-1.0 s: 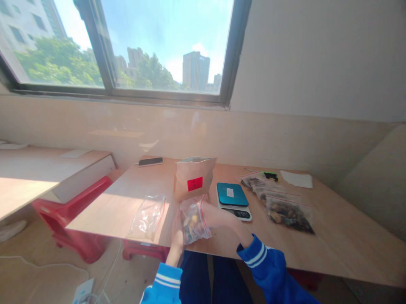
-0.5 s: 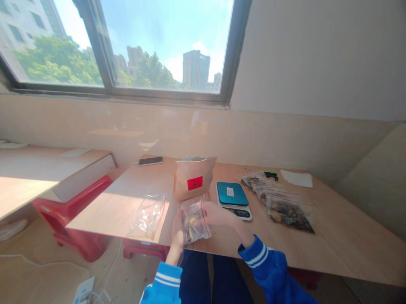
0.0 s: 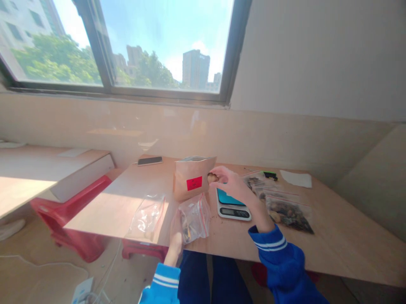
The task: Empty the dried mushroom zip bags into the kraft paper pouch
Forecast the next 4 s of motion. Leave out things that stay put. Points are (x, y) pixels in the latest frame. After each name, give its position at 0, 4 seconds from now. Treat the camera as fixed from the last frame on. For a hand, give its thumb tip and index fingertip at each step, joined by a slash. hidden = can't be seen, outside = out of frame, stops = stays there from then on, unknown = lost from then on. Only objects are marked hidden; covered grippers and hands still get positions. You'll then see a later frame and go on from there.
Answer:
left hand: (179, 208)/(188, 208) (189, 214)/(188, 206)
right hand: (211, 183)/(209, 174) (201, 216)/(195, 209)

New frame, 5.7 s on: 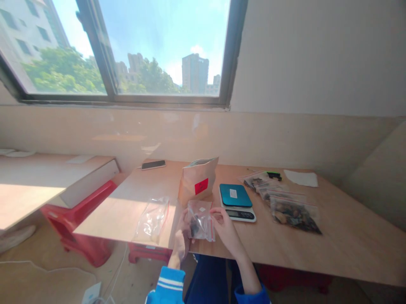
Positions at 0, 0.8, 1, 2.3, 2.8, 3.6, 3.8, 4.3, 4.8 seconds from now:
clear zip bag with red seal: (200, 220) (208, 223) (209, 222) (210, 225) (211, 226) (205, 222) (204, 223) (205, 222) (205, 219)
dark dried mushroom clump: hidden hidden hidden (206, 226) (207, 226) (207, 155) (200, 164) hidden hidden
left hand: (193, 221)/(192, 210) (196, 226)/(197, 206) (199, 228)/(196, 205) (200, 229)/(198, 207) (199, 225)/(197, 208) (193, 218)/(191, 210) (194, 219)/(191, 210) (194, 219)/(193, 209) (197, 221)/(194, 208)
right hand: (213, 215)/(213, 214) (205, 230)/(199, 218) (205, 228)/(202, 213) (207, 224)/(205, 219) (207, 225)/(209, 218) (211, 158)/(208, 153) (204, 162)/(196, 162) (221, 212)/(217, 212) (208, 222)/(204, 220)

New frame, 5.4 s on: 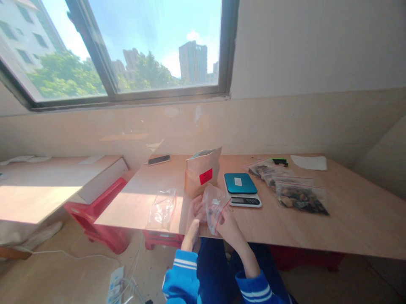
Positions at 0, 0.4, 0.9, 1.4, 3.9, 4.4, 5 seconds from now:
clear zip bag with red seal: (214, 208) (211, 206) (210, 207) (211, 205) hidden (163, 209) (163, 209)
clear zip bag of dark dried mushrooms: (302, 197) (302, 197) (302, 197) (302, 197) (305, 209) (281, 207) (220, 208)
small dark mushroom piece: (219, 216) (223, 207) (221, 163) hidden hidden hidden hidden
right hand: (212, 216)/(210, 209) (219, 209)/(223, 207) (217, 164)/(223, 164) (224, 181)/(222, 178) (286, 217)/(290, 218) (301, 205)/(295, 205) (254, 200)/(248, 201)

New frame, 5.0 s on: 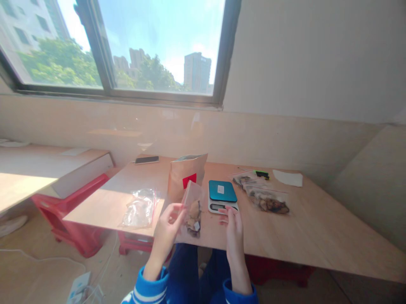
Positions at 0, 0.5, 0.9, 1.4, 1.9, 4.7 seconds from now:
clear zip bag of dark dried mushrooms: (192, 211) (192, 216) (192, 219) (168, 210) (181, 217) (180, 216)
right hand: (230, 207)/(226, 208) (233, 210)/(233, 209) (236, 211)/(237, 211) (201, 213)/(197, 214) (185, 216)/(184, 214) (191, 215)/(192, 215)

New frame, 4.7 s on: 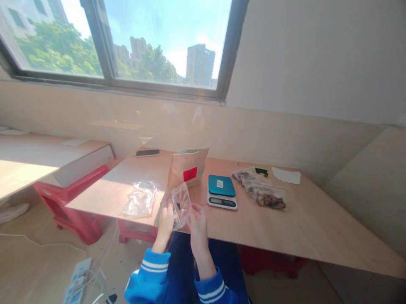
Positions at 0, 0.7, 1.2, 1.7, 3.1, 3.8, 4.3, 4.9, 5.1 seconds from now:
clear zip bag of dark dried mushrooms: (181, 206) (200, 213) (162, 205) hidden (183, 206) (179, 204) (176, 204) (180, 201) (180, 202)
dark dried mushroom slices: hidden hidden (164, 201) (182, 201) (192, 191) (199, 146) (198, 143) hidden hidden
left hand: (182, 206)/(177, 198) (201, 204)/(200, 200) unknown
right hand: (190, 206)/(192, 207) (206, 206)/(209, 205) (170, 223)/(164, 208) (184, 206)/(180, 197) (187, 198)/(184, 188) (192, 149)/(191, 149) (191, 145)/(188, 137) (189, 186)/(185, 187) (184, 203)/(179, 197)

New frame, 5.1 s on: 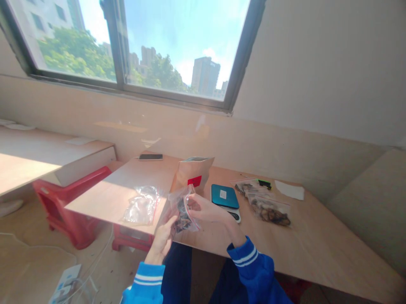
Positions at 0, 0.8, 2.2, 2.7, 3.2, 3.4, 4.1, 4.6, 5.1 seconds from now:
clear zip bag of dark dried mushrooms: (183, 211) (184, 211) (174, 206) (173, 205) (173, 205) (173, 205) (182, 206) (172, 202) (175, 205)
dark dried mushroom piece: hidden (193, 201) (204, 194) (199, 195) (199, 200) (195, 204) (197, 159) hidden hidden
dark dried mushroom piece: hidden hidden hidden hidden hidden hidden hidden (193, 215) (207, 153)
left hand: (180, 214)/(178, 203) (178, 212)/(179, 206) (167, 218)/(168, 203) (167, 218)/(168, 201) (166, 218)/(168, 201) (167, 218)/(169, 201) (177, 218)/(175, 203) (165, 215)/(163, 200) (171, 215)/(169, 201)
right hand: (188, 212)/(183, 206) (191, 206)/(189, 201) (206, 196)/(203, 195) (199, 195)/(197, 200) (199, 204)/(197, 199) (198, 200)/(197, 199) (204, 163)/(199, 160) (192, 218)/(188, 217) (203, 155)/(200, 152)

